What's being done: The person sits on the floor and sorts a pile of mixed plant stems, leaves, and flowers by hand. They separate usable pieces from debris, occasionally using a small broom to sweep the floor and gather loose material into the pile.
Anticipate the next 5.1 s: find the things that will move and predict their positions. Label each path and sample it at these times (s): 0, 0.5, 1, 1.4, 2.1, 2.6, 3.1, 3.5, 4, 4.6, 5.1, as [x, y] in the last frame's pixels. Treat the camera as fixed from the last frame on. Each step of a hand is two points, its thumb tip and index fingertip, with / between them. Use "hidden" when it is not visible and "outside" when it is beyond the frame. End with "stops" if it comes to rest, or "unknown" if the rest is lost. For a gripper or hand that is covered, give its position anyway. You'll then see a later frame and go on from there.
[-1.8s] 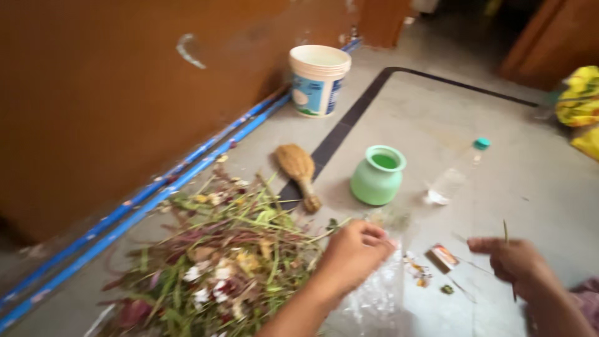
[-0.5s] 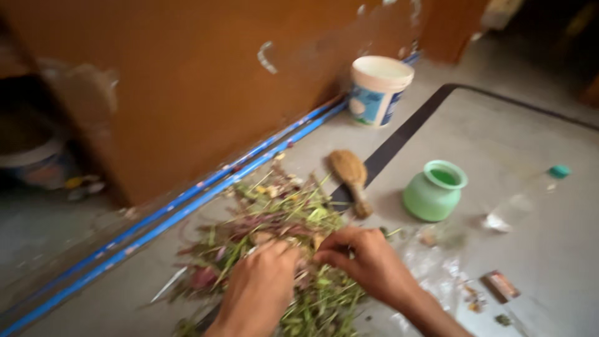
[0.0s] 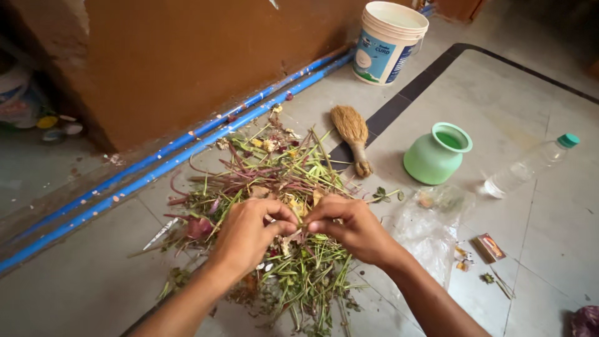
pile of plant stems, leaves and flowers: [271, 220] [271, 220] [271, 220] [271, 220] [266, 207] [265, 208] [269, 189] [272, 192] [266, 193] [260, 199] [274, 204]
thin green stem: [301, 227] [299, 224] [307, 210] [306, 216] hidden hidden hidden hidden hidden hidden hidden
left hand: [292, 226]/[292, 221] [291, 229]/[291, 228] [299, 210]/[302, 211] [294, 214]/[297, 215] [285, 222]/[283, 225] [266, 191]/[265, 187] [281, 217]/[258, 189] [233, 209]/[236, 199] [235, 208]/[241, 190] [219, 217]/[221, 211] [230, 233]/[242, 212]
right hand: [312, 229]/[307, 225] [314, 224]/[308, 222] [315, 207]/[308, 209] [315, 216]/[312, 212] [294, 218]/[305, 221] [325, 201]/[330, 197] [324, 201]/[320, 183] [362, 200]/[365, 189] [286, 191]/[286, 171] [318, 180]/[316, 177] [366, 160]/[369, 152]

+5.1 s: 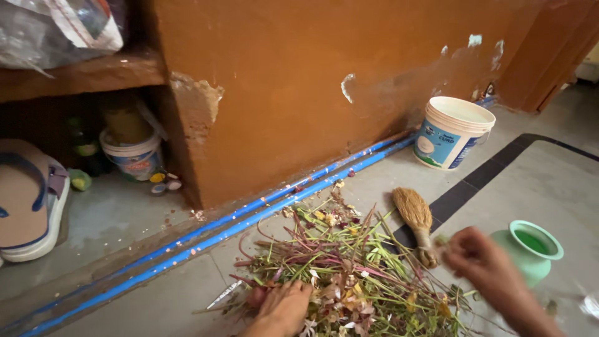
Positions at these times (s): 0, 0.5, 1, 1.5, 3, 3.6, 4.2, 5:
pile of plant stems, leaves and flowers: [337, 286] [332, 285] [328, 286] [325, 283] [323, 275] [356, 305] stops
left hand: [296, 312]/[308, 290] [305, 297]/[303, 289] [286, 303]/[306, 304] outside/[310, 332] [311, 283]/[289, 288] [408, 310]/[396, 304] [370, 315]/[366, 312] [370, 301]/[375, 301]
right hand: [444, 259]/[448, 250] [343, 310]/[339, 276] [403, 298]/[395, 294] [335, 294]/[325, 272] [375, 261]/[364, 270] [413, 306]/[398, 303] [384, 321]/[375, 309] [417, 301]/[414, 298]

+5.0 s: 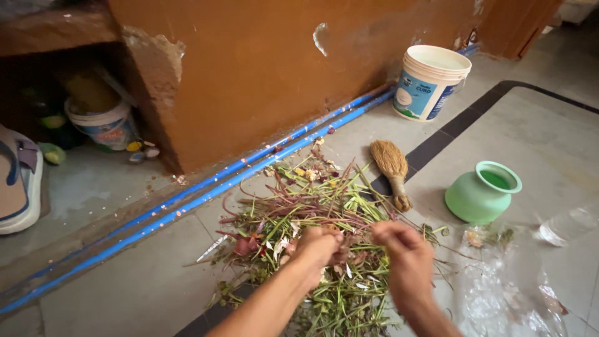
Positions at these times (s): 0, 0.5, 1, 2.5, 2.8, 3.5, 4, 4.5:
pile of plant stems, leaves and flowers: [314, 243] [314, 243] [314, 243] [314, 243] [314, 243] [314, 243] [314, 243] [252, 139]
left hand: [341, 239]/[346, 240] [332, 238]/[333, 232] [347, 243]/[348, 225] [341, 235]/[339, 236] [341, 251]/[340, 248] [317, 192]/[321, 193] [262, 171]/[262, 172] [269, 168]/[270, 165]
right hand: [380, 234]/[378, 232] [393, 238]/[390, 231] [355, 254]/[347, 251] [351, 246]/[353, 240] [354, 249]/[351, 237] [363, 193]/[364, 189] [334, 176]/[331, 173] [305, 175]/[306, 170]

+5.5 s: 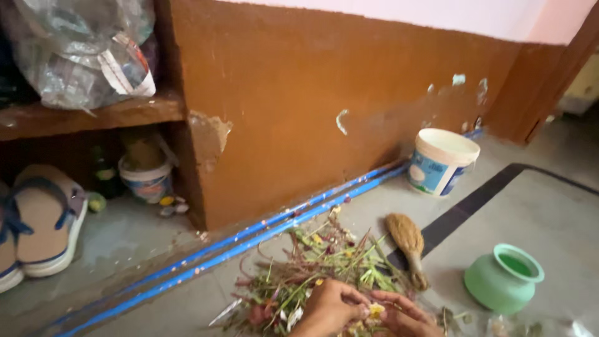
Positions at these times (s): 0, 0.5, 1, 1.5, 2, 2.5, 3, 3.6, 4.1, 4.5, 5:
small yellow flower: [375, 310] [377, 322] [408, 314] [400, 313] [408, 322] [401, 319] [409, 315] [392, 317] [385, 317] [406, 312] [413, 307]
left hand: [367, 310]/[365, 305] [370, 325]/[364, 320] [351, 310]/[348, 314] [359, 312]/[359, 312] [353, 314]/[354, 321] [348, 311]/[350, 317] [354, 304]/[354, 307] [365, 320]/[355, 314] [370, 323]/[354, 313] [343, 295]/[341, 295] [347, 298]/[341, 308]
right hand: [388, 311]/[374, 297] [387, 319]/[378, 315] [420, 315]/[414, 313] [413, 311]/[408, 309] [425, 323]/[419, 322] [420, 319]/[414, 317] [426, 314]/[420, 314] [408, 320]/[400, 318] [401, 320]/[390, 311] [419, 315]/[415, 312] [426, 311]/[420, 307]

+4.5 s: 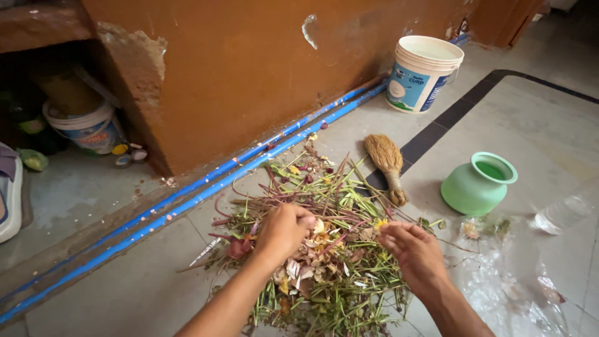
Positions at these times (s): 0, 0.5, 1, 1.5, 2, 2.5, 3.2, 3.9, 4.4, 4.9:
small yellow flower: [381, 226] [388, 220] [382, 224] [343, 227] [383, 223] hidden hidden hidden hidden hidden
left hand: [316, 218]/[315, 218] [321, 220]/[316, 230] [322, 217]/[318, 222] [335, 231]/[332, 230] [325, 228]/[320, 227] [352, 238]/[348, 233] [319, 224]/[322, 220] [334, 232]/[335, 235] [337, 238]/[340, 230] [321, 218]/[320, 218]
right hand: [394, 226]/[391, 224] [401, 221]/[395, 219] [394, 225]/[387, 218] [373, 235]/[367, 227] [388, 228]/[382, 220] [357, 241]/[352, 232] [408, 219]/[403, 210] [383, 226]/[375, 220] [349, 241]/[349, 242] [417, 209]/[417, 206]

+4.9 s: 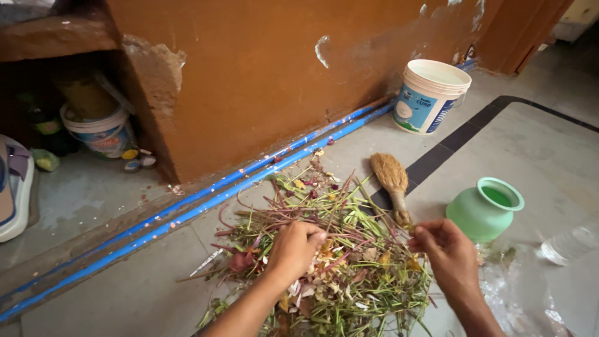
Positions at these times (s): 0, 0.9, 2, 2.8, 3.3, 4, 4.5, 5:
left hand: [322, 235]/[321, 235] [342, 245]/[345, 238] [338, 240]/[341, 235] [343, 242]/[344, 247] [338, 248]/[344, 240] [340, 247]/[335, 239] [341, 255]/[334, 253] [338, 252]/[333, 253]
right hand: [419, 231]/[418, 228] [372, 250]/[366, 242] [355, 251]/[344, 245] [361, 251]/[356, 254] [366, 247]/[357, 250] [365, 248]/[357, 251] [356, 247]/[351, 250] [361, 249]/[351, 250]

